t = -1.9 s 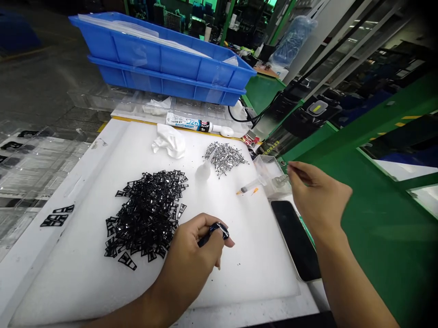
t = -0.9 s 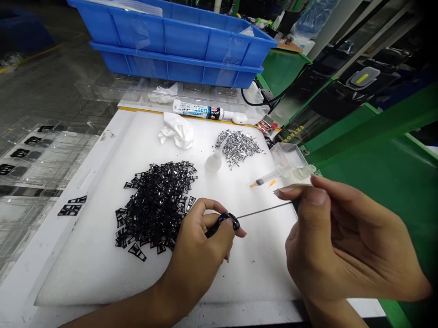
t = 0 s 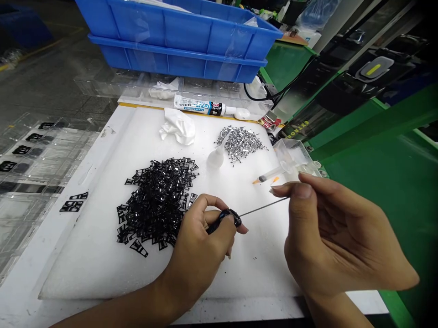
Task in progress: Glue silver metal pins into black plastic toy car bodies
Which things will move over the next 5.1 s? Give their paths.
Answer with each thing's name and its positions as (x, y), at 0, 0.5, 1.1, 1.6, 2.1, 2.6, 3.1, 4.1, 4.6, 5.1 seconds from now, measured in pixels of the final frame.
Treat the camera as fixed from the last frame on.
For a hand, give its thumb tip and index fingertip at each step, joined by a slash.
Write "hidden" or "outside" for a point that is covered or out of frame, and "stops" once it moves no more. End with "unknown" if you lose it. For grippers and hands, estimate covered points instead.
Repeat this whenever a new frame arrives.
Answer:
dark blue toy car body: (226, 220) (225, 218) (228, 221) (227, 220) (229, 223) (243, 221) (242, 222) (242, 221) (242, 217) (240, 216)
clear syringe with orange tip: (269, 175) (269, 175) (269, 175) (284, 169) (340, 189) (303, 195) (296, 196) (305, 203) (362, 199) (316, 199)
thin metal pick with green handle: (282, 200) (314, 175) (339, 156) hidden hidden hidden hidden (331, 163) stops
left hand: (237, 214)/(227, 213) (236, 212)/(227, 212) (241, 215)/(233, 216) (237, 214)/(231, 215) (228, 203)/(243, 208) (235, 208)/(238, 189) (236, 207)/(239, 191) (234, 209)/(236, 189) (233, 205)/(233, 188) (233, 205)/(230, 182)

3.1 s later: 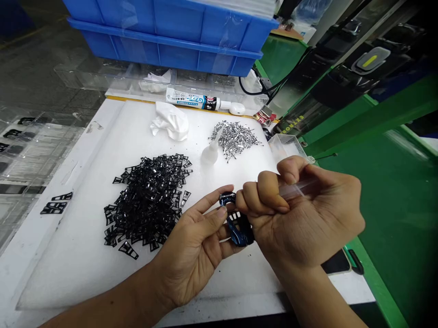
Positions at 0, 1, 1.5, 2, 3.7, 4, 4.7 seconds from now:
dark blue toy car body: (236, 220) (236, 218) (236, 215) (233, 214) (297, 312) (274, 275) (243, 225)
clear syringe with orange tip: (291, 191) (300, 199) (357, 194) (310, 194) (270, 176) stops
black plastic window frame piece: (185, 199) (185, 199) (185, 199) (185, 199) (185, 199) (185, 197) (283, 217)
left hand: (230, 205)/(233, 187) (227, 206)/(230, 185) (227, 202)/(227, 185) (227, 202)/(224, 179) (300, 319)/(334, 303) unknown
right hand: (312, 160)/(296, 183) (321, 169)/(310, 191) (353, 150)/(333, 168) (363, 154)/(325, 171) (303, 149)/(312, 136) (188, 204)/(187, 202) (304, 238)/(300, 220)

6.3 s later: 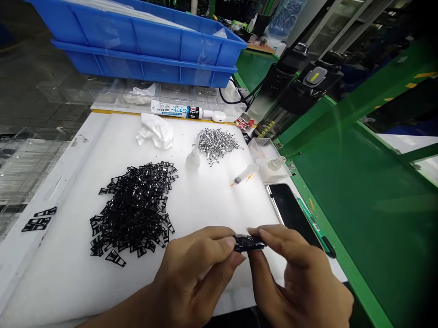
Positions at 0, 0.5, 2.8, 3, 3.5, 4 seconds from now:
dark blue toy car body: (248, 243) (251, 254) hidden hidden hidden hidden
dark blue toy car body: hidden hidden (158, 273) (222, 220) (215, 218) (218, 228)
black plastic window frame piece: (248, 241) (255, 247) hidden hidden hidden hidden
small silver metal pin: hidden hidden hidden hidden (235, 148) (219, 203)
left hand: (232, 260)/(247, 254) (237, 273)/(262, 279) (180, 243)/(164, 217) (228, 201)/(217, 188) (218, 200)/(217, 192) (217, 203)/(222, 207)

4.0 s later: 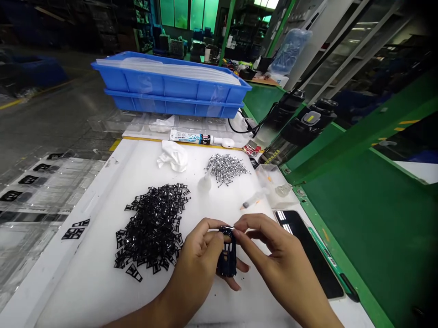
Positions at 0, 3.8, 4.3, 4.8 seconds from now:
dark blue toy car body: (227, 252) (212, 238) (215, 243) (218, 240)
small translucent squeeze bottle: (205, 184) (252, 201) (210, 190) (210, 190)
small silver metal pin: (228, 228) (214, 225) (217, 229) (223, 237)
left hand: (227, 227)/(231, 231) (219, 226)/(218, 229) (221, 232)/(221, 235) (227, 237)/(229, 244)
right hand: (238, 234)/(236, 234) (260, 192)/(252, 184) (230, 201)/(235, 179) (297, 185)/(299, 175)

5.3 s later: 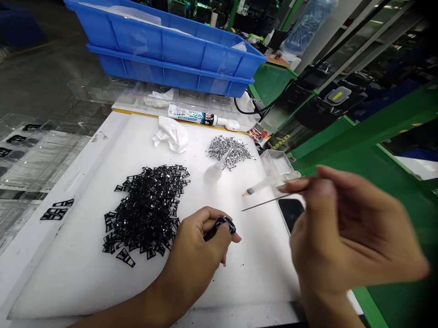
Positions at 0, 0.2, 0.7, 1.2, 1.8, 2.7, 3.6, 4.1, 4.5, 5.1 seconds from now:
dark blue toy car body: (222, 226) (222, 227) (221, 227) (220, 225) (219, 224) (216, 220) (217, 220) (221, 227) (223, 234) (229, 236)
thin metal pick with green handle: (286, 188) (269, 201) (267, 206) (265, 208) (263, 209) (262, 224) (258, 258) (302, 201) (326, 169) (314, 172)
small silver metal pin: (229, 220) (229, 222) (228, 221) (226, 219) (225, 218) (222, 214) (222, 214) (223, 214) (229, 215) (231, 213)
left hand: (232, 221)/(233, 225) (232, 221)/(231, 219) (230, 220)/(228, 218) (229, 219)/(222, 218) (228, 218)/(222, 218) (226, 214)/(219, 215) (224, 215)/(218, 216) (228, 214)/(219, 214) (223, 214)/(237, 210) (231, 218)/(236, 206)

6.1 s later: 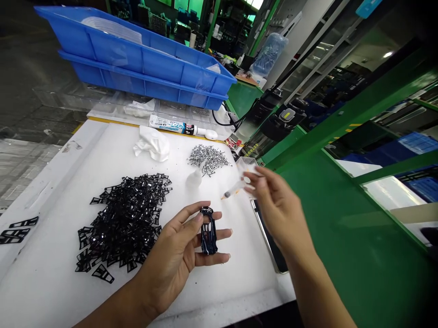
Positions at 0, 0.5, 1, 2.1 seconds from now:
clear syringe with orange tip: (237, 188) (258, 183) (253, 204) (250, 205)
right hand: (260, 178)/(256, 168) (289, 159)/(252, 174) (259, 181)/(248, 193) (258, 182)/(246, 197)

